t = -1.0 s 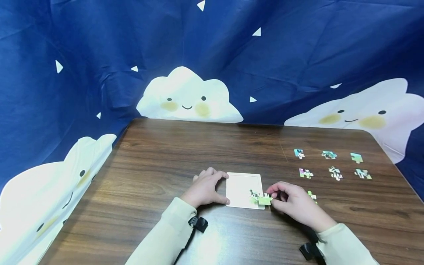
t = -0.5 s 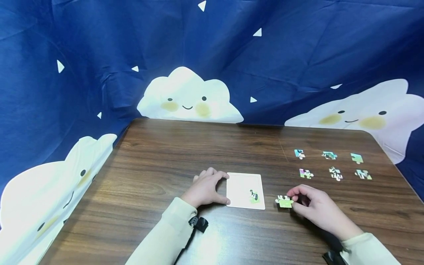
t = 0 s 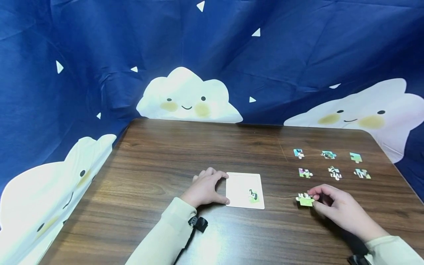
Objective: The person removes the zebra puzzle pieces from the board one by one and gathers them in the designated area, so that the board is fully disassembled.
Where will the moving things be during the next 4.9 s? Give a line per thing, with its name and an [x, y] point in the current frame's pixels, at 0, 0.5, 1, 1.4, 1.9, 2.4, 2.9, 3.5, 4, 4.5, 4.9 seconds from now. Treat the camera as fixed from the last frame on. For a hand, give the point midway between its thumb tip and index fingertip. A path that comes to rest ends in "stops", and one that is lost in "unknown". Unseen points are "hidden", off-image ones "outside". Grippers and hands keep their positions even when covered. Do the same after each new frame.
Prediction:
green puzzle piece with zebra legs: [305, 199] [324, 200] [339, 198] [344, 199] stops
right hand: [316, 199] [334, 198] [349, 197] [354, 197] [352, 192] [317, 189] [282, 192] [264, 194] [261, 197] stops

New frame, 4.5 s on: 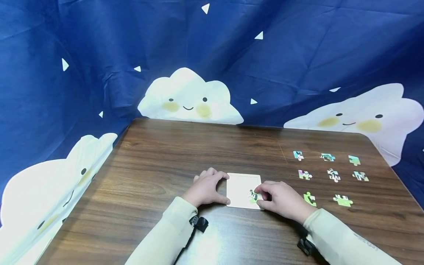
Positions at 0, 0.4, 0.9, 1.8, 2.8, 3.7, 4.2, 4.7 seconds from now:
green zebra corner puzzle piece: [254, 197] [254, 196] [254, 196] [277, 198] [321, 199] [361, 201] [372, 204] [371, 204]
right hand: [261, 198] [261, 199] [262, 199] [285, 201] [331, 203] [374, 204] [383, 207] [383, 207]

